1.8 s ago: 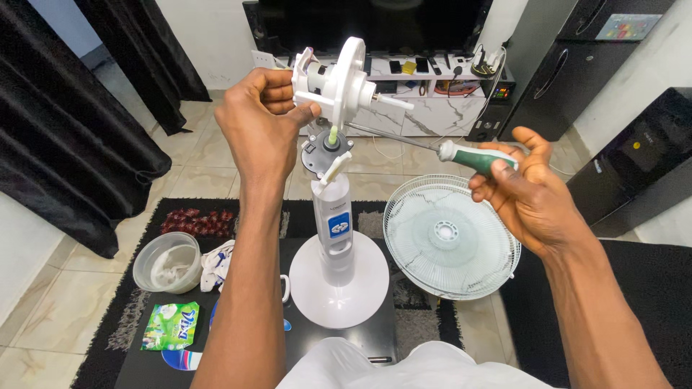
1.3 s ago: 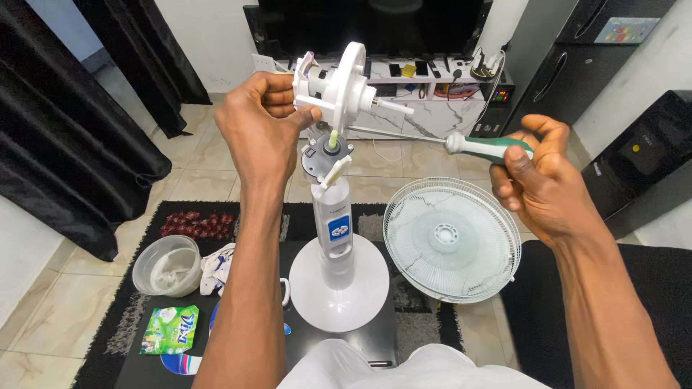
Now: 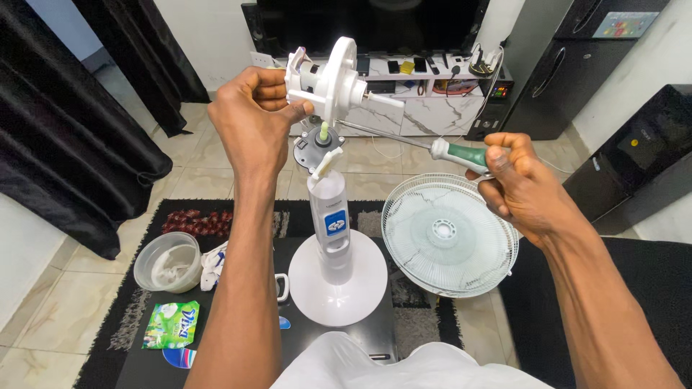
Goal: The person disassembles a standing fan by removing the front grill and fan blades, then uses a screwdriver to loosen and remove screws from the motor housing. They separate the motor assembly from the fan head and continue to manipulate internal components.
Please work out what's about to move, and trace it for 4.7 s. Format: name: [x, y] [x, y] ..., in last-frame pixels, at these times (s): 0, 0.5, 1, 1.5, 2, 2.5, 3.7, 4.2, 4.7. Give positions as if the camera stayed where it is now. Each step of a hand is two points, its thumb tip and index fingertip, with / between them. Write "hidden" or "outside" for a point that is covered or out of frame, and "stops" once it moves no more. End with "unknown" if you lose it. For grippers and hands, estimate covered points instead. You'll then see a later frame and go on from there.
green and white screwdriver: [438, 149] [440, 177] [430, 275] [437, 310] [462, 313] [475, 316] [501, 265] [548, 306] [667, 339]
white fan motor assembly: [334, 81] [336, 97] stops
small metal screw: hidden hidden hidden hidden hidden hidden [423, 277] [457, 352] outside
left hand: [306, 101]/[290, 79] [297, 125]/[277, 90] [309, 269]/[300, 254] outside/[339, 384] [365, 387]/[358, 384] [354, 384]/[355, 388] [423, 280]/[418, 276] [461, 355]/[448, 345] outside/[507, 387]
right hand: [495, 142]/[483, 144] [500, 171]/[470, 184] [470, 270]/[454, 283] [466, 309]/[455, 316] [490, 313]/[478, 321] [505, 319]/[491, 326] [543, 254]/[520, 255] [603, 294]/[567, 282] outside

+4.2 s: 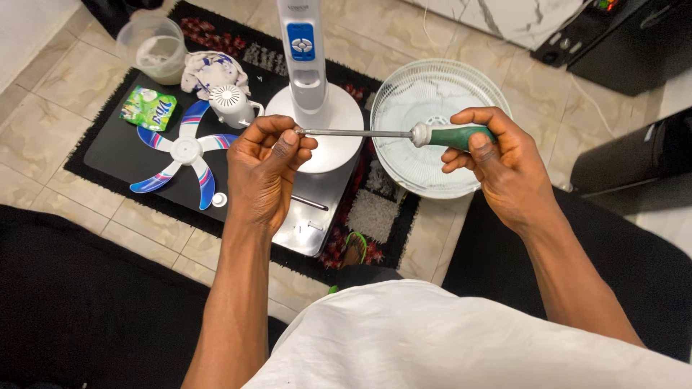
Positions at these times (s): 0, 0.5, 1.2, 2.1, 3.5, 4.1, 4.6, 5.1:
green and white screwdriver: [417, 135] [466, 143] outside outside outside outside outside outside
small metal screw: [297, 131] [300, 146] outside outside outside outside outside outside
left hand: [296, 131]/[293, 125] [298, 146]/[289, 135] outside outside outside outside outside outside
right hand: [472, 132]/[453, 123] [542, 170]/[529, 133] outside outside outside outside outside outside

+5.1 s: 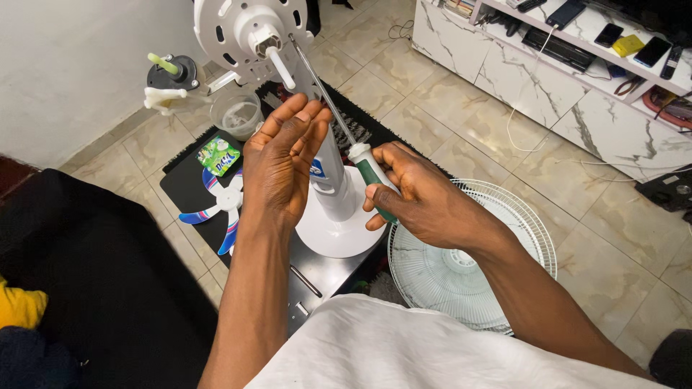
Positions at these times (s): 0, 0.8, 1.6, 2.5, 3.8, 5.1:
green and white screwdriver: [358, 151] [351, 143] [360, 125] [358, 131] [330, 148] [332, 147]
small metal screw: [292, 38] [288, 34] [281, 27] [283, 28] [278, 34] hidden
left hand: [305, 115]/[305, 100] [319, 99]/[333, 88] [325, 83]/[334, 81] [317, 72]/[329, 63] [308, 70]/[298, 46] [246, 30]/outside
right hand: [361, 186]/[358, 172] [375, 169]/[351, 175] [393, 197]/[415, 164] [404, 169]/[395, 163] [352, 176]/[339, 192] [350, 174]/[335, 184]

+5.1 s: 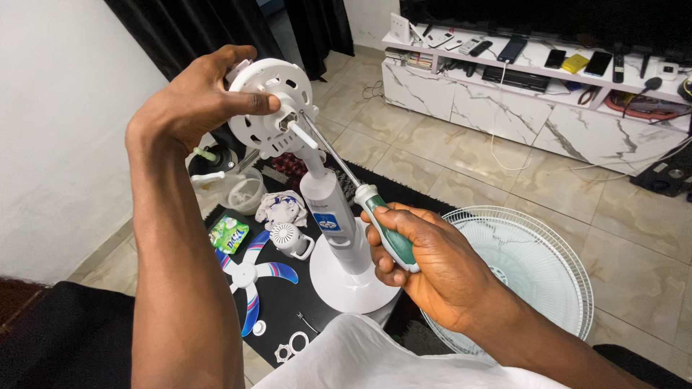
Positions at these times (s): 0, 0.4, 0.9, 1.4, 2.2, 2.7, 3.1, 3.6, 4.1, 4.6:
green and white screwdriver: [363, 193] [368, 191] [370, 190] [384, 169] [381, 170] [386, 169] [384, 165] [383, 167] [378, 166] [384, 163]
left hand: [271, 115]/[243, 55] [271, 114]/[262, 69] [273, 116]/[249, 62] [274, 106]/[248, 62] [273, 105]/[247, 67] [272, 109]/[240, 66] stops
right hand: [385, 213]/[372, 225] [379, 208]/[380, 209] [374, 211]/[376, 208] [415, 192]/[421, 183] [406, 211]/[424, 188] [433, 194]/[449, 188] [431, 188]/[453, 179] [430, 179]/[451, 169] [422, 192]/[447, 173] [428, 182]/[460, 181]

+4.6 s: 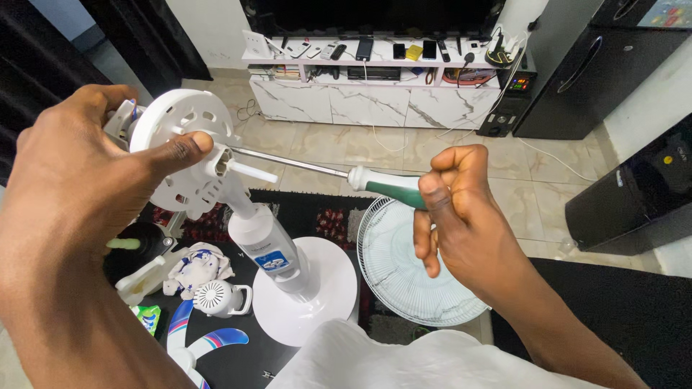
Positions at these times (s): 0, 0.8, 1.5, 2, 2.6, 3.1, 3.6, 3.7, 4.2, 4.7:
green and white screwdriver: [356, 177] [354, 175] [353, 167] [351, 169] [346, 197] [352, 184] [356, 173] [353, 176] stops
white fan motor assembly: [184, 148] [185, 146] [187, 141] [186, 141] [188, 137] [191, 130] [197, 125] [196, 121] [191, 120] [194, 113]
left hand: [205, 151]/[120, 110] [203, 148]/[121, 108] [207, 141]/[116, 102] [204, 143]/[116, 101] [208, 138]/[122, 97] [211, 132]/[145, 96] [218, 127]/[144, 84] [218, 127]/[144, 81] [217, 126]/[137, 79] [219, 125]/[141, 71]
right hand: [417, 182]/[435, 171] [414, 184]/[429, 160] [412, 178]/[431, 160] [419, 174]/[427, 156] [380, 206]/[366, 205] [382, 181]/[363, 214] [367, 188]/[365, 167] [365, 186]/[365, 186] [367, 185]/[356, 177] [371, 169]/[372, 195]

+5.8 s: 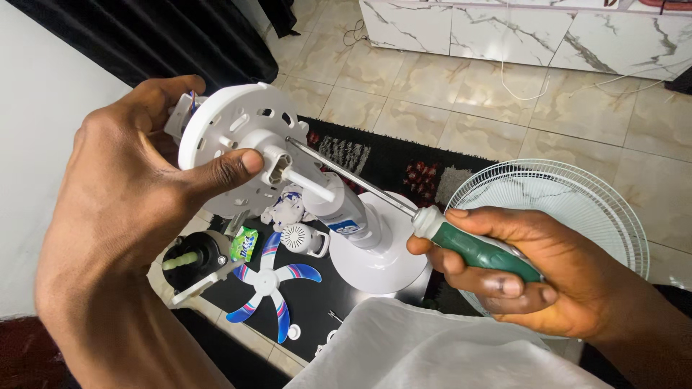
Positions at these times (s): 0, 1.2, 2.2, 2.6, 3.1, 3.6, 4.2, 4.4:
green and white screwdriver: [425, 220] [439, 187] [435, 189] [422, 203] [430, 190] [421, 200] [425, 200] [430, 198]
white fan motor assembly: [240, 149] [243, 135] [247, 126] stops
left hand: [263, 172]/[185, 99] [264, 146]/[202, 97] [266, 134]/[210, 84] [267, 134]/[211, 80] [268, 134]/[211, 83] [264, 135]/[200, 85] [268, 135]/[198, 75] [266, 136]/[194, 77]
right hand: [458, 214]/[425, 255] [463, 216]/[462, 182] [442, 222]/[455, 189] [461, 204]/[429, 237] [438, 217]/[448, 196] [442, 242]/[437, 221] [460, 203]/[434, 224] [452, 231]/[438, 205]

